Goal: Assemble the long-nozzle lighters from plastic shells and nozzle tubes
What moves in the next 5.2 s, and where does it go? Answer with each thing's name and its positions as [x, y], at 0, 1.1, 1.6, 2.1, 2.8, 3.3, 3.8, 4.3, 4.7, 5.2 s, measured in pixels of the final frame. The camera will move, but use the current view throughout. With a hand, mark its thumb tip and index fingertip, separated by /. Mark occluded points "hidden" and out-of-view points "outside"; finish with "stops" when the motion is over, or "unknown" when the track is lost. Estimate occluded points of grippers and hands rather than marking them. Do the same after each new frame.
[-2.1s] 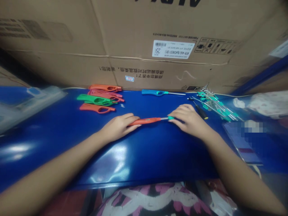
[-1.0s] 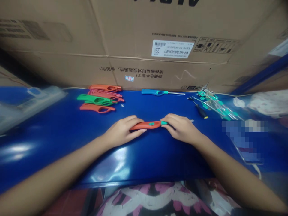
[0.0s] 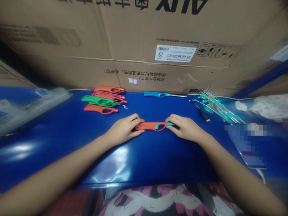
black and yellow screwdriver: [202, 114] [202, 114] hidden hidden [137, 111] [141, 109] [155, 110] [166, 109] [168, 112] [163, 116]
left hand: [144, 131]/[144, 123] [146, 133]/[148, 126] [146, 132]/[148, 124] [142, 133]/[148, 124] [143, 135]/[149, 128] [145, 135]/[147, 127] [127, 111]/[125, 110] [122, 109]/[123, 110] [133, 110]/[130, 107] [140, 118]/[141, 117]
right hand: [168, 127]/[166, 123] [164, 127]/[164, 128] [177, 114]/[178, 113] unknown

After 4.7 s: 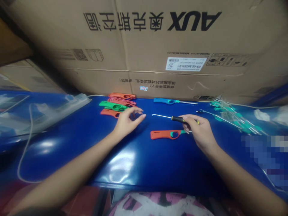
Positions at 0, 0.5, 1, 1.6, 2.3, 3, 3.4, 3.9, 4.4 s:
orange long-nozzle lighter: [167, 134] [167, 134] [167, 135] [167, 134] [166, 134] [161, 134] [157, 134] [158, 134] [167, 134]
black and yellow screwdriver: [178, 119] [174, 124] [175, 128] [181, 126] [178, 129] [169, 134] [159, 138] [162, 134] [175, 120]
left hand: [144, 116]/[142, 112] [151, 123]/[151, 122] [151, 134]/[150, 134] [152, 135]/[153, 136] [153, 138]/[153, 137] [153, 141]/[151, 142] [154, 147]/[152, 148] [156, 148]/[156, 146] [157, 142]/[157, 139]
right hand: [181, 116]/[178, 118] [178, 120]/[174, 124] [176, 127]/[175, 124] [183, 121]/[184, 123] [179, 124]/[180, 126] [168, 139]/[167, 122] [160, 145]/[154, 131] [165, 140]/[160, 120] [173, 126]/[180, 106]

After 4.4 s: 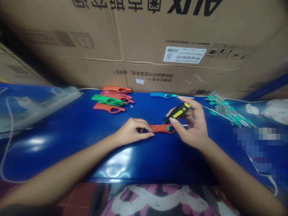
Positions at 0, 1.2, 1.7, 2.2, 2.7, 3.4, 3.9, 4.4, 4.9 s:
black and yellow screwdriver: [175, 113] [168, 117] [166, 119] [164, 117] [158, 112] [159, 112] [156, 117] [156, 117] [154, 115]
left hand: [154, 136]/[153, 134] [152, 135]/[156, 126] stops
right hand: [171, 120]/[178, 99] [164, 125]/[170, 103] [163, 126]/[169, 105] [162, 125]/[164, 103] [155, 116]/[152, 102] [159, 112]/[154, 97] [156, 118]/[150, 106] [157, 116]/[152, 104] [158, 115]/[150, 102]

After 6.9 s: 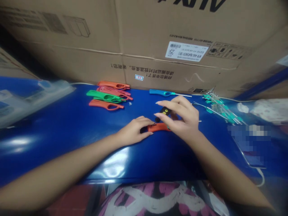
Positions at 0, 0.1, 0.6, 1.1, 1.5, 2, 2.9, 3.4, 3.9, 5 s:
orange long-nozzle lighter: [161, 127] [162, 127] [160, 127] [161, 127] [159, 128] [160, 127] [158, 128] [160, 127] [159, 130] [163, 98]
black and yellow screwdriver: [163, 113] [159, 112] [159, 114] [164, 114] [166, 114] [176, 114] [170, 112] [164, 115] [164, 115] [203, 108]
left hand: [152, 133]/[157, 126] [153, 133]/[157, 126] [153, 133]/[158, 127] [153, 133]/[157, 127] [153, 132]/[157, 127] [154, 132]/[157, 126] [154, 132]/[157, 126] [154, 132]/[157, 128] [154, 132]/[157, 128] [152, 100]/[154, 97]
right hand: [159, 113]/[155, 103] [162, 111]/[154, 98] [161, 114]/[153, 103] [159, 115]/[156, 106] [159, 119]/[155, 107] [163, 114]/[159, 104] [165, 113]/[153, 101] [164, 113]/[151, 105] [158, 117]/[154, 108] [201, 115]/[197, 108]

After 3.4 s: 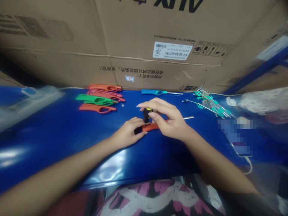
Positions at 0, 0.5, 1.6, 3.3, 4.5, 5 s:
orange long-nozzle lighter: [153, 127] [152, 129] [155, 97] stops
black and yellow screwdriver: [147, 115] [148, 115] [194, 105] [197, 109] stops
green lighter shell half: [94, 100] [94, 100] [94, 100] [104, 100] [153, 118] [150, 120]
green lighter shell half: hidden hidden hidden hidden [153, 121] [152, 132]
left hand: [147, 132]/[149, 127] [147, 132]/[150, 128] [144, 100]/[146, 97] [113, 108]/[112, 101] [145, 123]/[147, 115] [144, 122]/[145, 112]
right hand: [151, 113]/[138, 106] [146, 117]/[141, 108] [192, 111]/[188, 105] [174, 110]/[170, 104] [166, 115]/[166, 116] [161, 126]/[159, 122]

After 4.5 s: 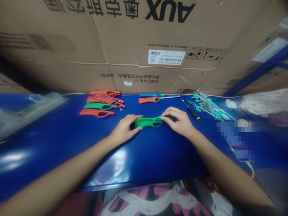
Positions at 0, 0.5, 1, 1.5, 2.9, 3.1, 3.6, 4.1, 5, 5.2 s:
green lighter shell half: [149, 124] [149, 135] [149, 135] [150, 136] [150, 133] [148, 133] stops
nozzle tube with igniter wires: hidden hidden hidden hidden hidden hidden [165, 117] [159, 124] [158, 128] [156, 129]
left hand: [142, 127]/[144, 119] [140, 126]/[142, 116] [118, 108]/[120, 101] [115, 103]/[117, 100] [142, 139]/[146, 131] [138, 138]/[143, 130] [143, 129]/[143, 112] [142, 128]/[146, 121] [144, 130]/[144, 127] [144, 131]/[143, 127]
right hand: [161, 118]/[162, 120] [157, 129]/[156, 125] [158, 128]/[157, 127] [157, 129]/[157, 128] [205, 112]/[206, 110] [204, 105]/[205, 104] [170, 121]/[169, 120] [164, 127]/[164, 126] [164, 130]/[159, 128] [164, 131]/[156, 130]

